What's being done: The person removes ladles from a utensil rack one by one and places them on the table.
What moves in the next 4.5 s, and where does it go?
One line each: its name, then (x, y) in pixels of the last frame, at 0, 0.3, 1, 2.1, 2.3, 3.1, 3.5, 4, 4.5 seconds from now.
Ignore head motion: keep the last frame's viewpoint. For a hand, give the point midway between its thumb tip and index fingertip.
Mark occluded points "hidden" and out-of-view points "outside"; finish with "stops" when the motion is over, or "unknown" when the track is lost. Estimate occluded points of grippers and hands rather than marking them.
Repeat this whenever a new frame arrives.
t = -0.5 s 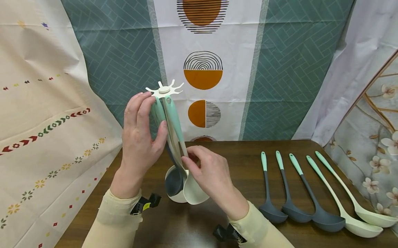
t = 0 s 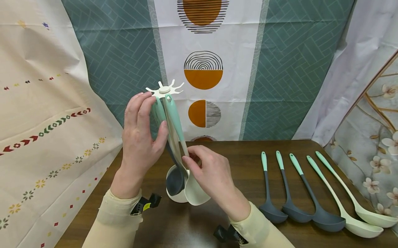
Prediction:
cream ladle with mint handle: (185, 149) (185, 149) (187, 150) (197, 149) (201, 149) (216, 151) (224, 153) (230, 156) (232, 161)
right hand: (182, 157) (183, 157) (184, 157) (193, 156) (197, 155) (212, 155) (221, 156) (226, 158) (228, 159)

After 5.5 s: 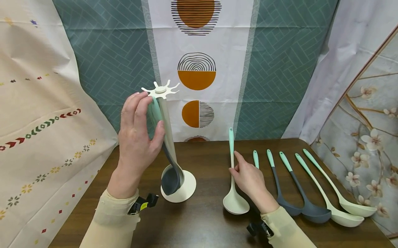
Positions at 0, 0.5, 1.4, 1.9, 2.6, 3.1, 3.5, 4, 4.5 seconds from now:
cream ladle with mint handle: (233, 169) (236, 175) (241, 181) (242, 184) (244, 185) (244, 186) (244, 186) (245, 186) (240, 174)
right hand: (231, 161) (232, 165) (235, 176) (238, 181) (241, 183) (237, 187) (238, 187) (239, 186) (238, 181)

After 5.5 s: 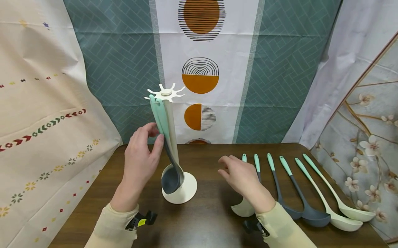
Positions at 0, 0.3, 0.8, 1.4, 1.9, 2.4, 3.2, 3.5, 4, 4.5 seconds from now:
cream ladle with mint handle: (170, 143) (170, 143) (170, 143) (170, 143) (170, 143) (173, 147) (173, 148) (175, 148) (180, 148) (179, 148)
left hand: (157, 131) (159, 135) (162, 139) (166, 142) (170, 144) (168, 144) (166, 144) stops
right hand: (218, 169) (210, 167) (196, 165) (184, 162) (179, 157) (173, 157) (173, 158) (176, 155) stops

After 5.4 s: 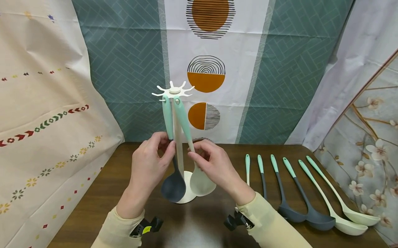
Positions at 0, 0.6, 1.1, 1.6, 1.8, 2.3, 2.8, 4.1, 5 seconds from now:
cream ladle with mint handle: (192, 148) (193, 148) (201, 151) (212, 153) (215, 155) (220, 159) (221, 164) (224, 173) (226, 180)
right hand: (187, 155) (188, 154) (196, 158) (207, 158) (211, 158) (217, 160) (218, 164) (220, 170) (225, 178)

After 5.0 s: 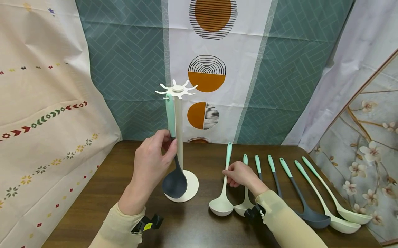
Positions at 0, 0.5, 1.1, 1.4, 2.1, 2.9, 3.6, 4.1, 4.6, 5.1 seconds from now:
cream ladle with mint handle: (225, 179) (225, 182) (223, 184) (223, 185) (223, 185) (222, 184) (236, 192) stops
dark gray ladle with mint handle: (175, 148) (175, 148) (175, 148) (175, 149) (175, 149) (175, 148) (178, 145) (175, 143) (182, 143) (191, 147)
left hand: (172, 140) (172, 140) (172, 140) (172, 140) (172, 140) (172, 140) (174, 141) (173, 137) (178, 141) (188, 144)
right hand: (223, 177) (224, 179) (224, 181) (224, 182) (224, 182) (226, 180) (226, 173) (215, 165) (209, 163) (209, 159)

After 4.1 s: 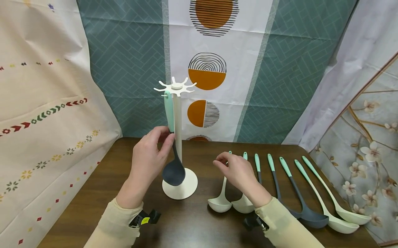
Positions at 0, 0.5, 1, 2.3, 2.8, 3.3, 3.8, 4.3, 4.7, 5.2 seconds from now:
dark gray ladle with mint handle: (173, 141) (180, 141) (189, 145) (193, 146) (197, 145) (202, 143) (202, 143) (200, 143) stops
left hand: (171, 135) (177, 139) (187, 142) (190, 141) (174, 130) (174, 131) (178, 137) stops
right hand: (214, 163) (208, 161) (207, 158) (191, 156) (195, 156) (200, 154) (200, 153) (198, 154) stops

